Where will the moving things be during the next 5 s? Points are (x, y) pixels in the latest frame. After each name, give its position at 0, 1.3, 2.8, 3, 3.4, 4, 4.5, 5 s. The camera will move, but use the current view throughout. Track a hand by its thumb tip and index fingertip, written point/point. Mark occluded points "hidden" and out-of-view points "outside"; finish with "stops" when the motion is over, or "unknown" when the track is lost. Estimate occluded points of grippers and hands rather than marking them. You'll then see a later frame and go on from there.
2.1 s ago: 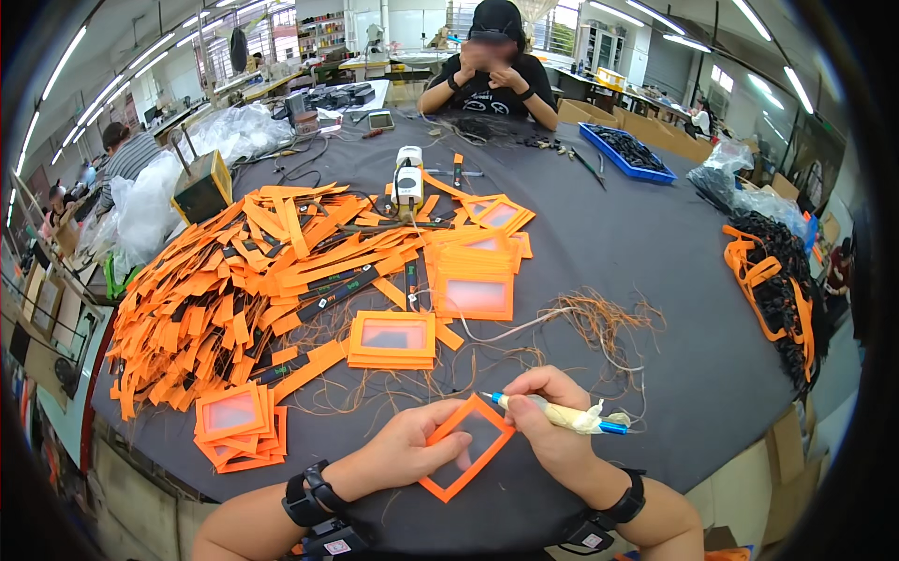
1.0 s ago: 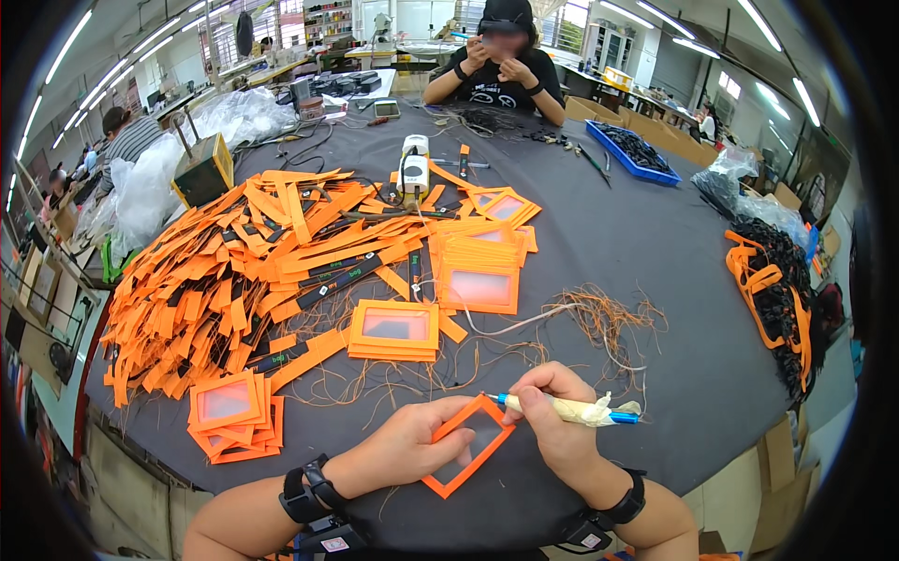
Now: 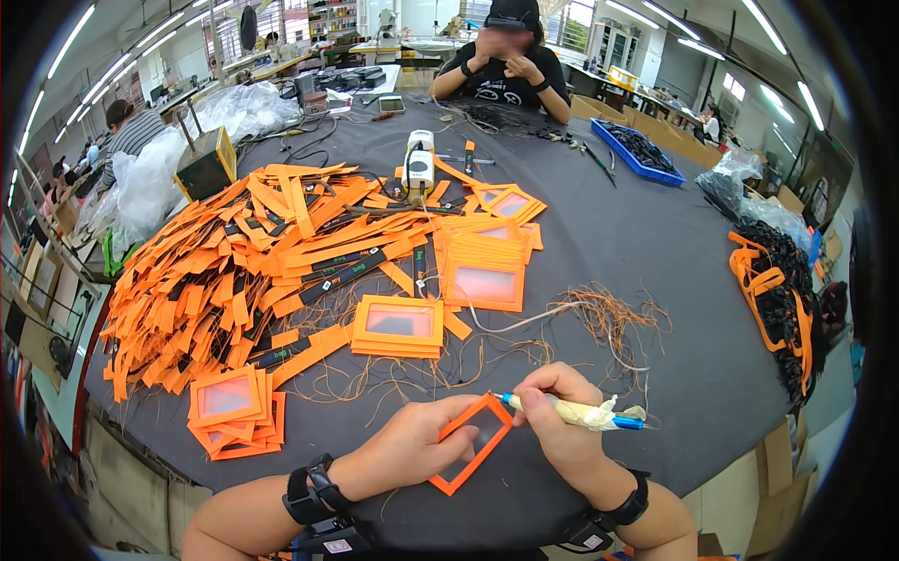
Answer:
orange card holder with clear window: (471, 443) (501, 395) (491, 394) (490, 395) (491, 395) (491, 396) (494, 423) (495, 412)
blue tape-wrapped heat pen: (572, 411) (591, 391) (533, 427) (535, 428) (535, 426) (535, 427) (569, 408) (557, 413)
left hand: (474, 432)/(491, 406) (468, 409)/(481, 403) (471, 417)/(479, 420) (472, 416)/(479, 418) (472, 417)/(479, 418) (471, 417)/(479, 418) (471, 410)/(480, 415) (453, 414)/(456, 419)
right hand: (520, 393)/(521, 393) (555, 357)/(559, 347) (481, 424)/(484, 406) (482, 423)/(485, 405) (482, 423)/(486, 407) (482, 424)/(484, 408) (520, 383)/(526, 360) (516, 382)/(518, 369)

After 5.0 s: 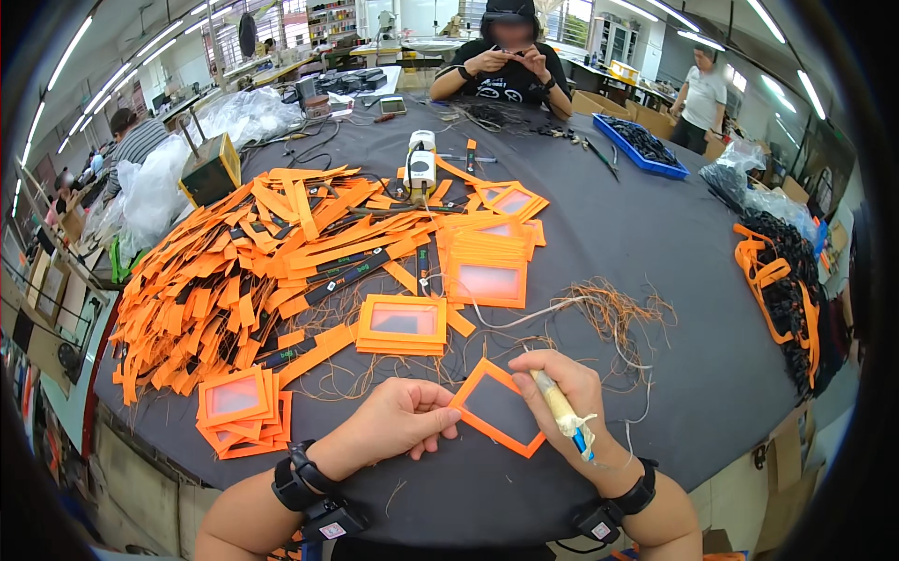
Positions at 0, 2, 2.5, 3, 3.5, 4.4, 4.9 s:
orange card holder with clear window: (499, 408) (487, 386) stops
blue tape-wrapped heat pen: (560, 408) (541, 399) (542, 399) (536, 405) (536, 406) (537, 406) (585, 359)
left hand: (457, 410)/(461, 416) (448, 424)/(448, 416) (450, 416)/(453, 411) (448, 413)/(452, 409) (449, 413)/(453, 409) (449, 411)/(453, 407) (405, 371)/(422, 343)
right hand: (519, 378)/(521, 365) (485, 412)/(489, 410) (489, 407)/(491, 414) (485, 413)/(492, 414) (484, 414)/(493, 414) (486, 415)/(491, 413) (554, 344)/(546, 349)

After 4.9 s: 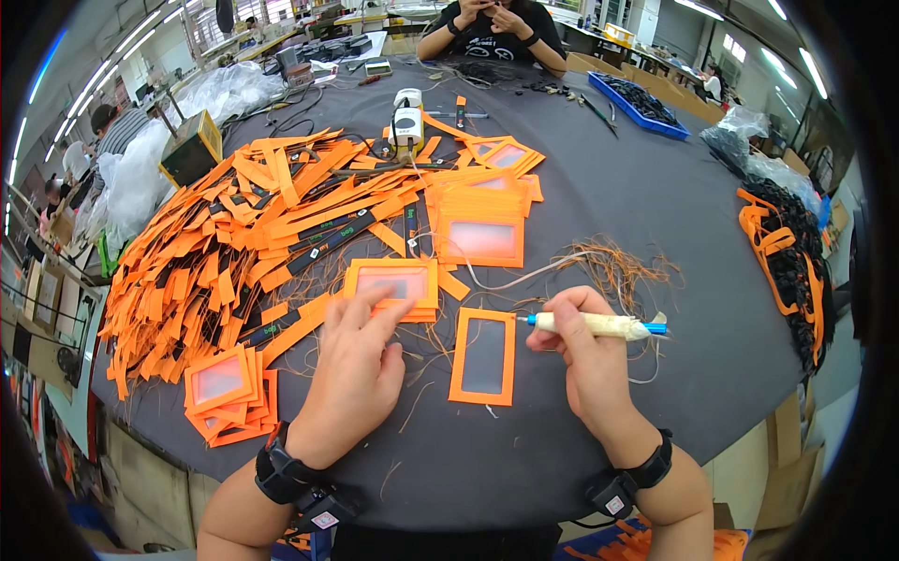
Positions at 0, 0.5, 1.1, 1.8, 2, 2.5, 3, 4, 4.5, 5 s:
orange card holder with clear window: (483, 358) (494, 356) (468, 318) (475, 325) (476, 326) (476, 322) (475, 325) (485, 331) (491, 339) (500, 348)
blue tape-wrapped heat pen: (593, 324) (587, 323) (579, 343) (573, 349) (575, 349) (562, 363) (572, 360) (578, 355) stops
left hand: (395, 341)/(413, 310) (460, 356)/(468, 340) (451, 341)/(458, 336) (457, 345)/(471, 343) (458, 346)/(473, 343) (463, 343)/(479, 344) (460, 343)/(478, 349) (475, 357)/(492, 343) (478, 357)/(500, 340) (485, 364)/(501, 348)
right hand: (557, 308)/(548, 313) (567, 301)/(547, 310) (536, 330)/(547, 299) (528, 342)/(541, 310) (529, 344)/(544, 311) (516, 361)/(545, 316) (525, 352)/(549, 318) stops

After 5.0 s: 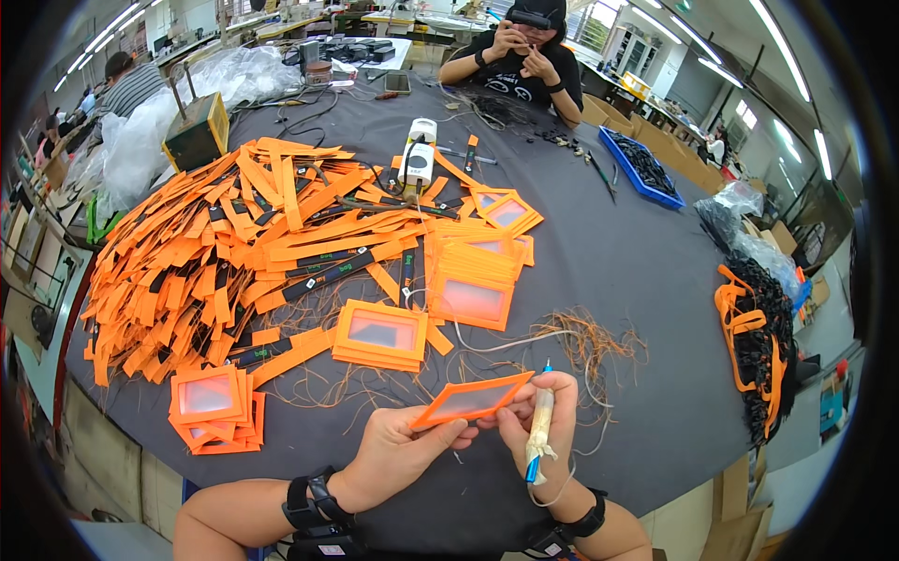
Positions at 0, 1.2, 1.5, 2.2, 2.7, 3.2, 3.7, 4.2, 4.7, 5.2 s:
orange card holder with clear window: (472, 401) (414, 370) (205, 383) stops
orange card holder with clear window: (382, 330) (382, 330) (382, 330) (388, 322) (440, 380) (465, 420) (464, 435) (461, 441) (442, 378) (434, 363)
blue tape-wrapped heat pen: (541, 422) (573, 413) (574, 412) (596, 400) (590, 413) (529, 420) (585, 406) (549, 414) (569, 413) (528, 439)
left hand: (460, 421)/(475, 407) (354, 391)/(367, 366) (178, 378)/(186, 349) (364, 349)/(363, 301) (437, 413)/(454, 402) (448, 428)/(465, 420) (451, 439)/(465, 422) (454, 444)/(468, 427) (422, 384)/(448, 383) (420, 381)/(435, 373)
right hand: (500, 410)/(532, 381) (547, 387)/(568, 365) (551, 386)/(570, 362) (585, 365)/(586, 351) (575, 381)/(570, 352) (489, 407)/(520, 376) (563, 385)/(545, 370) (513, 404)/(516, 396) (543, 399)/(543, 391) (487, 432)/(489, 425)

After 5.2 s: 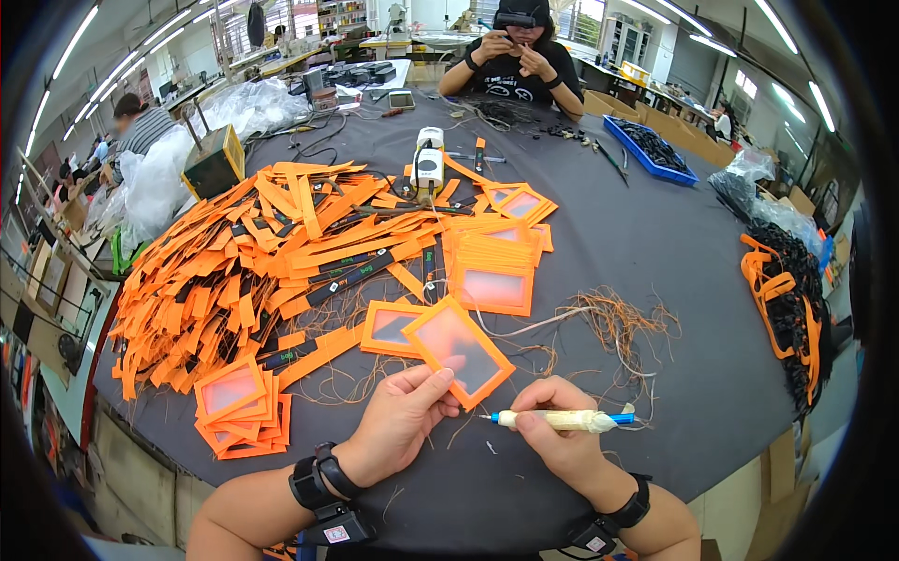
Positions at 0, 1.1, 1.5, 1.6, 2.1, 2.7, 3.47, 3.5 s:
orange card holder with clear window: (458, 352) (461, 358) (458, 355) (457, 355) (458, 354) (457, 356) (475, 372) (474, 372)
blue tape-wrapped heat pen: (562, 419) (556, 414) (558, 423) (556, 424) (552, 424) (576, 410) (600, 385) (598, 385)
left hand: (445, 370)/(461, 363) (450, 374)/(468, 369) (449, 373)/(465, 369) (449, 373)/(465, 369) (451, 375)/(466, 368) (451, 376)/(467, 371) (456, 390)/(472, 389) (455, 390)/(472, 389)
right hand: (518, 415)/(520, 409) (514, 411)/(516, 405) (512, 419)/(517, 411) (508, 421)/(514, 412) (506, 422)/(511, 413) (539, 400)/(543, 389) (576, 371)/(548, 363) (584, 366)/(547, 364)

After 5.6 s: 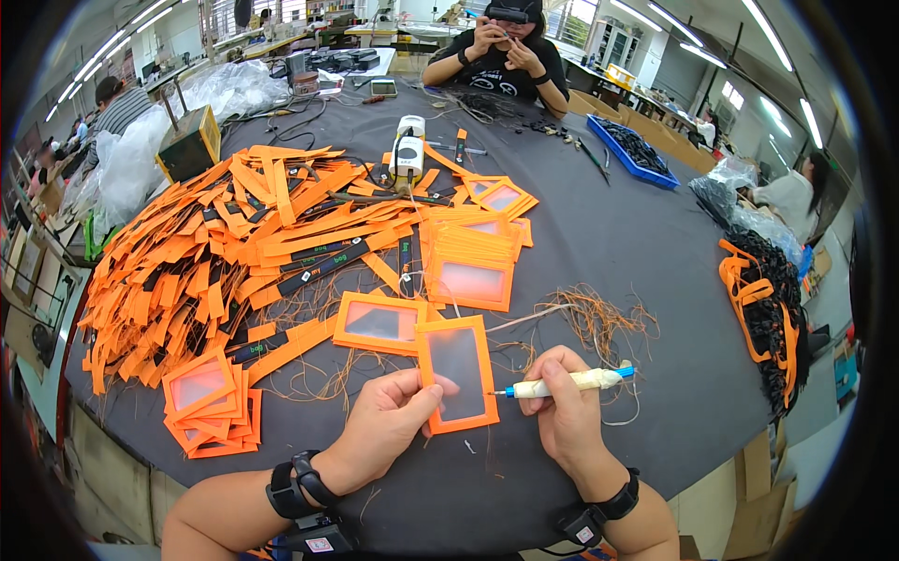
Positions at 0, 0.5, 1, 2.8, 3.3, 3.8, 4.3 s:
blue tape-wrapped heat pen: (567, 383) (569, 382) (570, 384) (607, 377) (507, 434) (495, 443) (494, 443)
right hand: (547, 362)/(537, 378) (549, 361)/(540, 380) (546, 364)/(539, 381) (569, 362)/(554, 354) (453, 440)/(465, 442) (442, 452)/(456, 453) (441, 453)/(455, 454)

